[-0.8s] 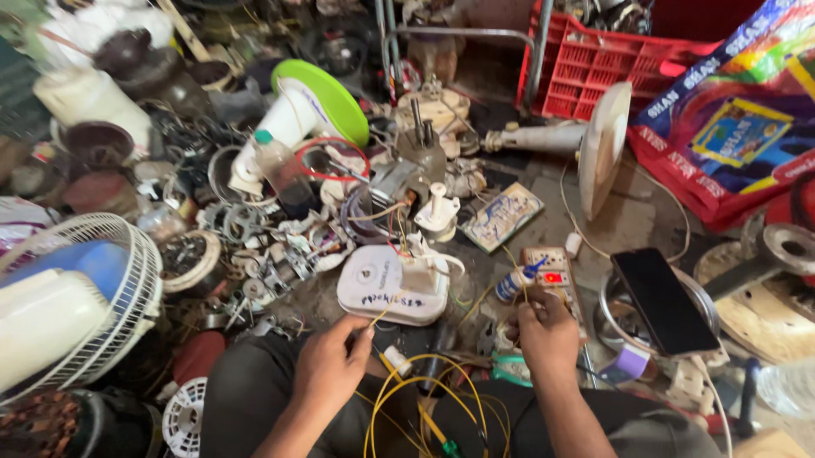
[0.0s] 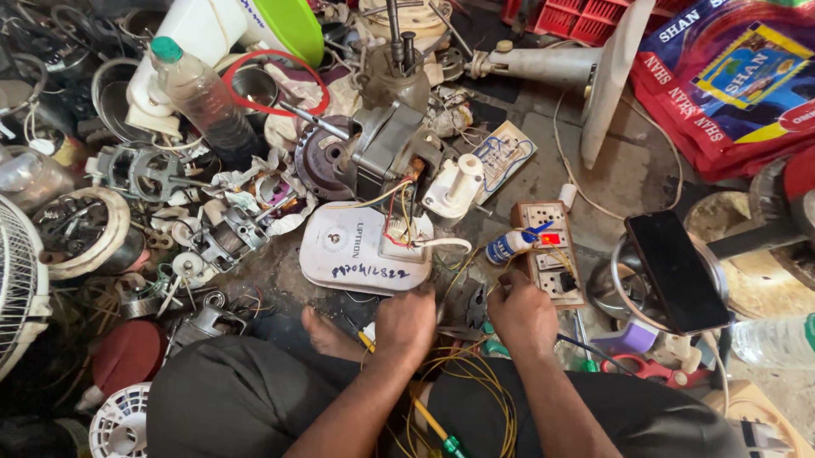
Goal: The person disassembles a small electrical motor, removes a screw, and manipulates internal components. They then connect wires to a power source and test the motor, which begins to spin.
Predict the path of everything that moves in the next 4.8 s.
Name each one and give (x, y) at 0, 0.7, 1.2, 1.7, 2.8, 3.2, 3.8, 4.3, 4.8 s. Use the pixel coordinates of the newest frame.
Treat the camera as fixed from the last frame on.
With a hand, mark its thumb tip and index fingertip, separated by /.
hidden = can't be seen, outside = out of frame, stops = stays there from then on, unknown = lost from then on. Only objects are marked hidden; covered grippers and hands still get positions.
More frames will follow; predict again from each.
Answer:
yellow electrical wires: (463, 379) (463, 365) (464, 365) (461, 359) (460, 352) stops
right hand: (498, 286)/(503, 281) (487, 292)/(495, 283) (484, 291)/(492, 279) stops

